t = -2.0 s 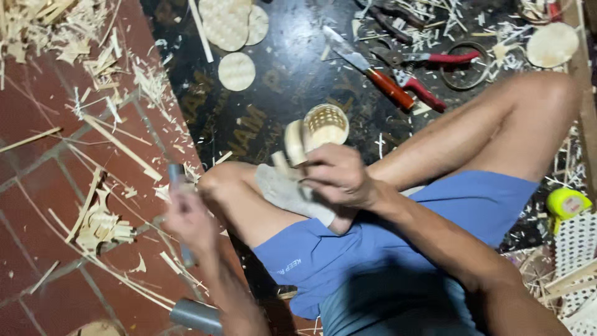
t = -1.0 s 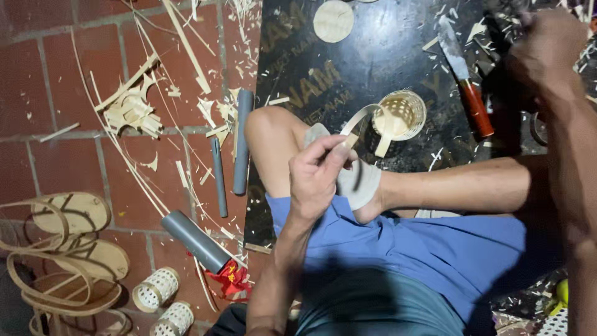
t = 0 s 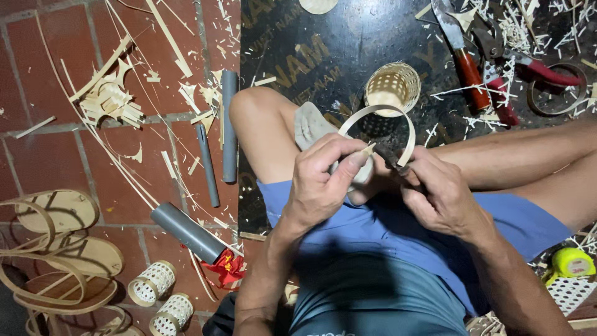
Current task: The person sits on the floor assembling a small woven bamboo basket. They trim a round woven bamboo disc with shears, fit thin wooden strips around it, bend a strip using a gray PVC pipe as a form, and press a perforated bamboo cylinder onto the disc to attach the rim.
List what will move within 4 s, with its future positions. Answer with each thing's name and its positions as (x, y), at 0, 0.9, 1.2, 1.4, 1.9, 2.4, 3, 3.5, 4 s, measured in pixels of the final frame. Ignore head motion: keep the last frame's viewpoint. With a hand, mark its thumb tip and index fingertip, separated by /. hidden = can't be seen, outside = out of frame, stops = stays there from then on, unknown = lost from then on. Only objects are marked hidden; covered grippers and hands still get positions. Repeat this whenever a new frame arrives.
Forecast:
curved thin bamboo strip: (381, 108) (396, 131) (380, 157) (354, 224) (367, 121) (365, 127) (367, 145) (316, 93) (362, 68)
dark metal cutting pliers: (396, 166) (391, 196) (396, 209) (385, 236) (402, 175) (386, 178) (381, 194) hidden hidden
left hand: (360, 155)/(365, 148) (362, 183)/(358, 179) (338, 188)/(341, 152) (361, 213)/(373, 208) (349, 166)/(361, 149) (350, 170)/(360, 154) (351, 183)/(352, 186) (295, 132)/(304, 124) (332, 114)/(337, 109)
right hand: (406, 186)/(408, 173) (402, 216)/(404, 216) (416, 216)/(415, 206) (426, 228)/(414, 220) (407, 202)/(411, 194) (398, 197)/(398, 188) (389, 220)/(395, 217) (444, 109)/(444, 104) unknown

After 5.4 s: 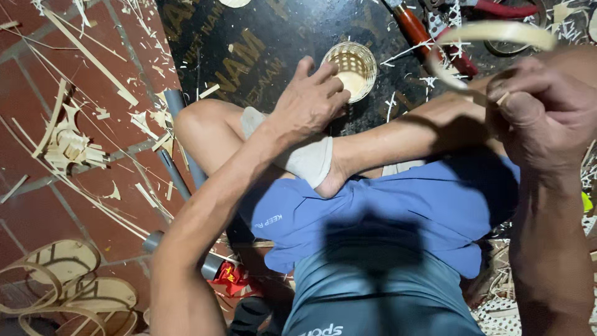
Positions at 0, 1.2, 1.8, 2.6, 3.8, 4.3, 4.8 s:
small perforated bamboo basket: (350, 73) (352, 71) (351, 58) (344, 61) (339, 67) (336, 65) (342, 72)
curved thin bamboo strip: (485, 35) (353, 46) (353, 31) (346, 32) (341, 38) (335, 38) (344, 40)
left hand: (339, 109)/(340, 100) (343, 119)/(357, 101) (354, 88)/(361, 69) (340, 86)/(347, 80) (327, 97)/(332, 93) (325, 96)/(336, 86) (323, 111)/(344, 92)
right hand: (514, 100)/(501, 95) (384, 96)/(372, 85) (383, 91)/(369, 78) (380, 91)/(365, 78) (357, 95)/(350, 83) (368, 85)/(358, 85) (368, 108)/(361, 91)

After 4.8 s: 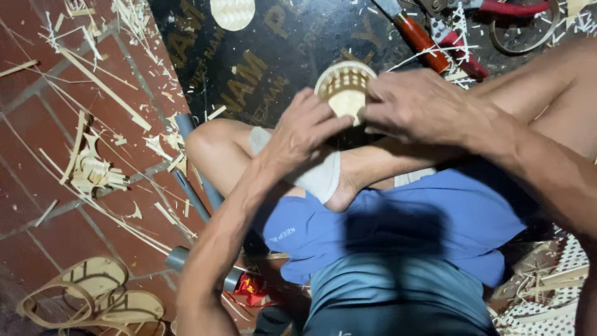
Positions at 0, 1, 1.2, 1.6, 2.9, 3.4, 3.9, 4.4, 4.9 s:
small perforated bamboo basket: (346, 93) (296, 217) (298, 217) (303, 220) (341, 202) (349, 210) (346, 203) (333, 191) (323, 202)
curved thin bamboo strip: (345, 65) (291, 193) (293, 193) (301, 195) (345, 179) (356, 186) (350, 174) (326, 170) (321, 191)
left hand: (328, 137)/(349, 119) (293, 258)/(293, 248) (295, 257)/(296, 243) (304, 261)/(306, 246) (323, 238)/(336, 227) (320, 242)/(338, 231) (326, 237)/(339, 225) (316, 196)/(302, 173) (306, 196)/(295, 189)
right hand: (376, 131)/(367, 115) (343, 245)/(321, 237) (347, 247)/(328, 237) (338, 253)/(344, 243) (370, 244)/(367, 232) (371, 253)/(372, 238) (379, 233)/(372, 214) (359, 172)/(350, 158) (348, 205)/(341, 187)

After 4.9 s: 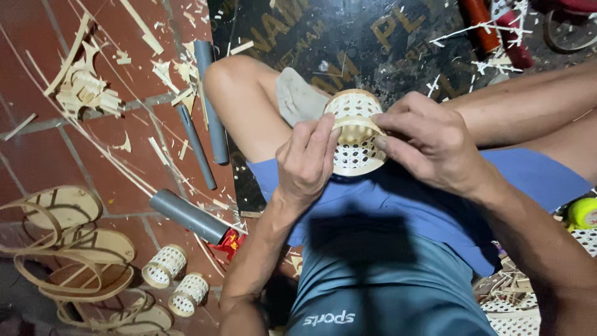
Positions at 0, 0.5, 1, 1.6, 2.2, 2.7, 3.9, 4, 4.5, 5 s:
small perforated bamboo basket: (354, 133) (359, 131) (358, 109) (353, 128) (350, 125) (353, 129) (344, 150) (346, 150) (332, 133) (336, 132)
curved thin bamboo strip: (355, 121) (364, 111) (360, 75) (347, 115) (346, 116) (351, 120) (354, 142) (356, 144) (339, 123) (347, 119)
left hand: (335, 127)/(331, 112) (343, 118)/(339, 103) (349, 157)/(325, 89) (364, 157)/(353, 95) (357, 135)/(349, 96) (350, 132)/(344, 106) (348, 163)/(342, 128) (350, 163)/(342, 131) (337, 146)/(315, 96) (339, 136)/(326, 94)
right hand: (380, 140)/(377, 119) (387, 126)/(383, 110) (394, 100)/(393, 91) (350, 181)/(351, 163) (337, 172)/(345, 156) (340, 172)/(340, 160) (349, 173)/(345, 159) (346, 175)/(345, 165) (351, 156)/(357, 135) (355, 153)/(367, 147)

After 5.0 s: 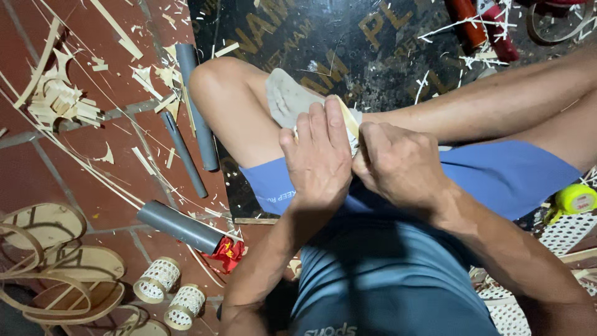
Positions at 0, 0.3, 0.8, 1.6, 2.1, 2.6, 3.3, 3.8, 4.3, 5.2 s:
small perforated bamboo basket: (338, 133) (339, 145) (346, 153) (344, 158) (351, 147) (349, 149) (351, 153) (353, 150) (354, 146) (363, 179)
curved thin bamboo strip: (348, 119) (348, 132) (354, 135) (350, 144) (359, 130) (355, 139) (354, 144) (358, 138) (356, 140) (371, 154)
left hand: (341, 137)/(327, 95) (356, 176)/(324, 110) (363, 183)/(331, 121) (358, 193)/(320, 122) (364, 180)/(340, 123) (359, 184)/(326, 118) (364, 191)/(324, 117) (369, 186)/(329, 116) (364, 182)/(331, 117) (356, 187)/(338, 164)
right hand: (357, 154)/(370, 147) (369, 166)/(371, 149) (374, 161)/(378, 151) (381, 164)/(379, 153) (376, 163)/(388, 159) (382, 164)/(384, 147) (388, 166)/(385, 151) (386, 162)/(389, 154) (388, 166)/(385, 146) (384, 173)/(383, 149)

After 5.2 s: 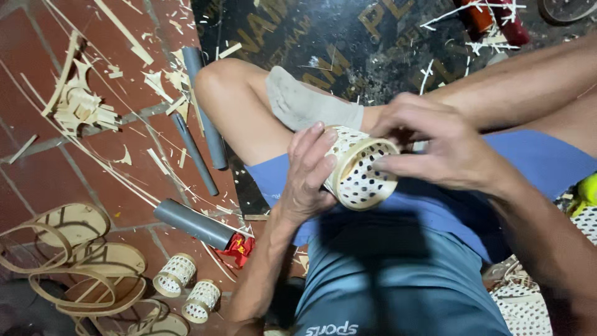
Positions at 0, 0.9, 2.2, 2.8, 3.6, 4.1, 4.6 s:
small perforated bamboo basket: (360, 169) (349, 149) (378, 125) (373, 52) (373, 18) (373, 20) (377, 30)
curved thin bamboo strip: (368, 143) (348, 122) (379, 98) (375, 15) outside outside outside
left hand: (357, 178)/(332, 154) (360, 164)/(353, 122) (345, 124)/(349, 105) (334, 55)/(341, 37) (359, 9)/outside (352, 3)/outside (360, 15)/(358, 11)
right hand: (381, 161)/(379, 136) (372, 117)/(368, 96) (413, 99)/(404, 95) (415, 26)/(407, 18) outside outside (383, 3)/outside

